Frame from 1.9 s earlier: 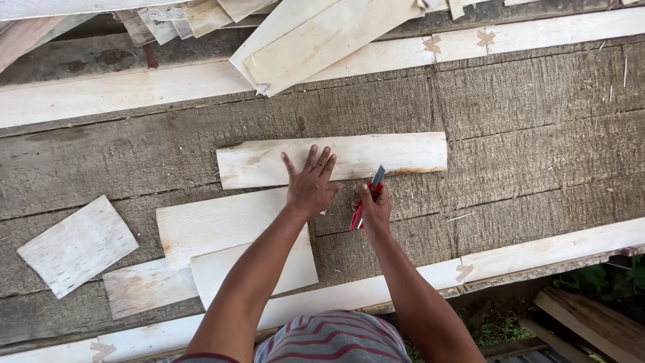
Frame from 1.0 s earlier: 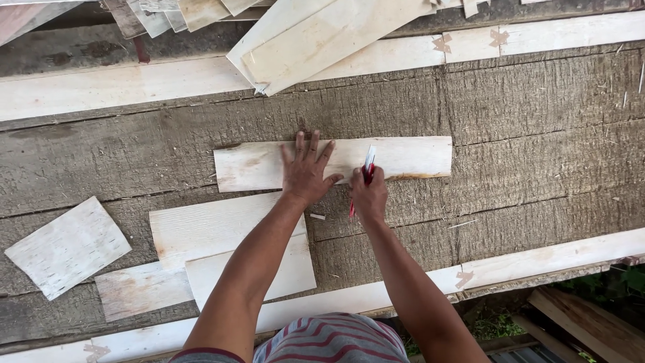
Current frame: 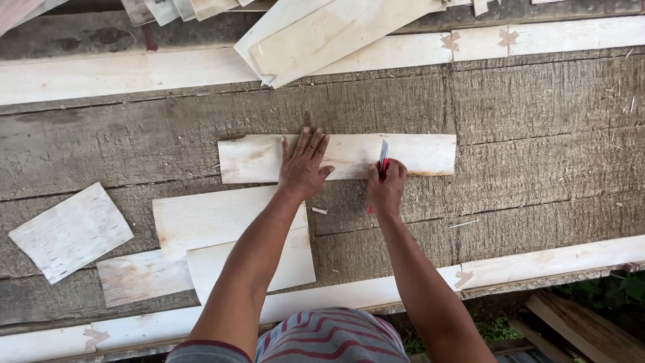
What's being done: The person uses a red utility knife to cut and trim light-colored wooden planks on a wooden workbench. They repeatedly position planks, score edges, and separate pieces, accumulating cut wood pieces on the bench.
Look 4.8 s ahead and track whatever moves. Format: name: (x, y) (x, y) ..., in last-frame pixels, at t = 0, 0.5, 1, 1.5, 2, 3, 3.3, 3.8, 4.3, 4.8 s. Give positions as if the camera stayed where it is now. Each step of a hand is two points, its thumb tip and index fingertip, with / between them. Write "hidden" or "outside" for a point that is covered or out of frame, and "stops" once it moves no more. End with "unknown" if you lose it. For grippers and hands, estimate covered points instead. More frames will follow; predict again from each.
red utility knife: (380, 172) (381, 171) (380, 185) (390, 191) (422, 201) (426, 209) (431, 213) (428, 211) (402, 217) (321, 207)
long pale veneer plank: (338, 157) (338, 159) (338, 159) (346, 165) (348, 185) (350, 190) (351, 194) (348, 196) (320, 197) (236, 175)
left hand: (334, 165)/(326, 136) (270, 160)/(241, 132) (265, 157)/(241, 140) (236, 153)/(228, 153) (228, 195)/(232, 199) (223, 197)/(227, 203) (211, 204)/(228, 213) (215, 209)/(227, 219) (185, 215)/(188, 208) (105, 197)/(78, 178)
right hand: (373, 166)/(381, 167) (372, 167)/(382, 167) (377, 173)/(382, 177) (383, 176)/(395, 181) (428, 186)/(434, 189) (435, 190)/(432, 199) (453, 197)/(437, 201) (454, 198)/(435, 202) (399, 199)/(407, 203) (316, 190)/(321, 197)

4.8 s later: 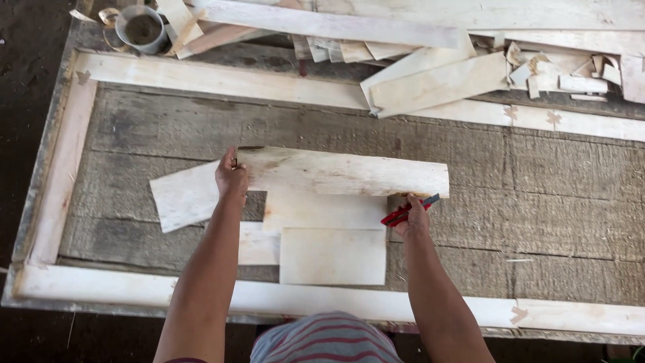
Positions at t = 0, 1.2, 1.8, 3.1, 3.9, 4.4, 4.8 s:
red utility knife: (409, 210) (386, 210) (375, 204) (201, 241) (243, 210) (247, 212) (241, 208)
long pale veneer plank: (341, 173) (298, 135) stops
wide grained veneer sheet: (324, 210) (323, 202) (300, 183) (124, 232) (134, 238) stops
speckled white veneer sheet: (190, 195) (190, 195) (190, 195) (190, 195) (202, 188) stops
left hand: (243, 166)/(230, 147) (279, 215)/(268, 198) (238, 199)/(231, 178) (53, 226)/(56, 225) (159, 174)/(154, 175) (153, 164)/(165, 175) (152, 166)/(161, 176)
right hand: (407, 195)/(411, 201) (373, 211)/(393, 202) (359, 195)/(370, 196) (183, 239)/(195, 233) (232, 200)/(243, 201) (238, 200)/(243, 204) (232, 196)/(238, 201)

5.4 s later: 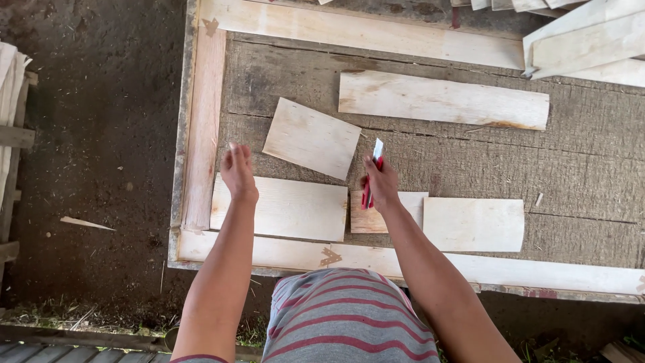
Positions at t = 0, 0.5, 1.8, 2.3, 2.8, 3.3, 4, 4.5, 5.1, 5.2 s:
red utility knife: (373, 172) (357, 178) (321, 183) (361, 229) (354, 229) (352, 228) (350, 220) stops
speckled white veneer sheet: (311, 139) (311, 138) (262, 148) stops
left hand: (231, 142)/(245, 152) (250, 139)/(261, 141) (194, 162)/(217, 165) (290, 221)/(276, 186) (289, 226)/(275, 192) (287, 225)/(273, 191) (285, 218)/(268, 186) (285, 220)/(270, 185) (262, 215)/(234, 188) (262, 213)/(233, 188)
right hand: (365, 157)/(364, 163) (346, 165)/(349, 172) (304, 171)/(311, 167) (347, 223)/(357, 224) (340, 233)/(349, 226) (340, 233)/(348, 224) (337, 226)/(348, 221) (330, 225)/(343, 215) stops

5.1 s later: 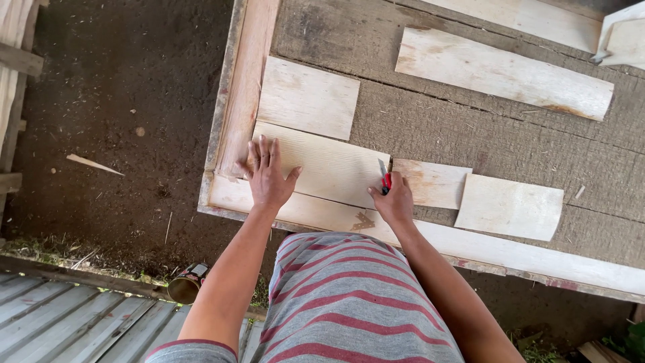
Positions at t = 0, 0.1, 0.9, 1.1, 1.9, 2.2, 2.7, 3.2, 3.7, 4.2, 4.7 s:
red utility knife: (388, 185) (388, 185) (386, 185) (386, 185) (367, 137) (364, 122) stops
left hand: (300, 171)/(276, 140) (299, 170)/(274, 139) (299, 169)/(275, 140) (299, 169)/(274, 140) (301, 136)/(284, 107) (317, 129)/(298, 94) (315, 127)/(298, 92) (320, 129)/(296, 90) (325, 135)/(298, 89) stops
right hand: (369, 191)/(387, 182) (370, 192)/(388, 183) (370, 192)/(386, 182) (370, 192)/(386, 182) (353, 135)/(364, 132) (351, 115)/(360, 113) (350, 114)/(358, 111) (351, 115)/(359, 111) stops

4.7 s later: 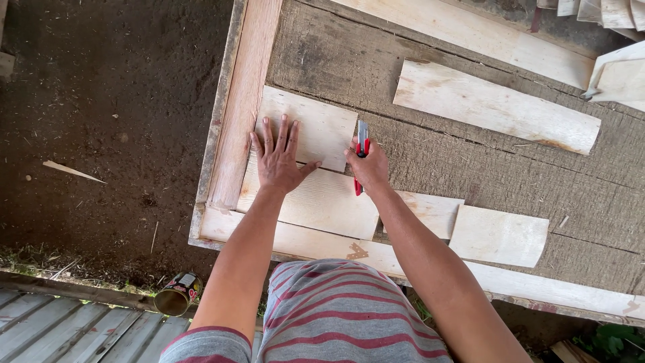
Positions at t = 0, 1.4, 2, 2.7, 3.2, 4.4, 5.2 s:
red utility knife: (361, 156) (452, 245) (471, 241) (455, 190) (436, 186) (441, 189) (441, 152)
small brown-stained veneer piece: (428, 215) (425, 214) (433, 219) (416, 163) (400, 160) (407, 164) (401, 117)
plain cream veneer sheet: (499, 236) (500, 236) (538, 245) stops
left hand: (321, 162)/(296, 122) (397, 226)/(392, 211) (395, 214)/(391, 200) (355, 141)/(362, 140) (348, 136)/(351, 142) (362, 141)/(362, 150) (331, 89)/(346, 103)
right hand: (347, 152)/(356, 142) (443, 235)/(446, 238) (462, 232)/(465, 233) (445, 180)/(447, 177) (428, 177)/(432, 173) (433, 179)/(436, 179) (430, 138)/(432, 139)

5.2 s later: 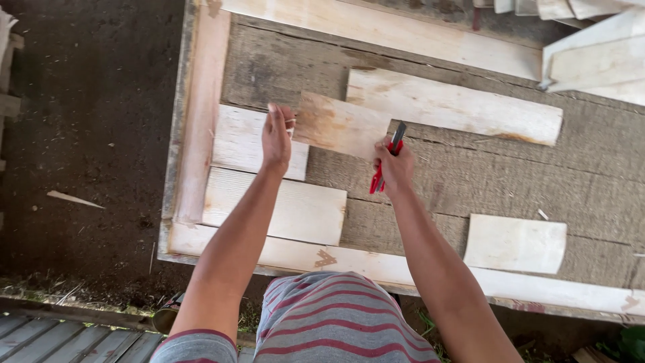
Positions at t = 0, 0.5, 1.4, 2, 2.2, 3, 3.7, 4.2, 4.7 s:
red utility knife: (389, 156) (323, 111) (314, 112) (323, 114) (317, 113) (324, 109) (321, 104) stops
small brown-stained veneer piece: (342, 126) (270, 83) (264, 83) (264, 83) (263, 83) (267, 83) (261, 81) stops
left hand: (271, 106)/(292, 117) (186, 59)/(221, 70) (191, 57)/(218, 70) (196, 58)/(217, 76) (195, 57)/(218, 75) (210, 64)/(221, 77) (196, 58)/(217, 73) stops
right hand: (377, 144)/(380, 144) (307, 103)/(315, 99) (299, 104)/(308, 99) (309, 108)/(319, 105) (305, 105)/(315, 102) (310, 100)/(316, 98) (307, 93)/(312, 90) stops

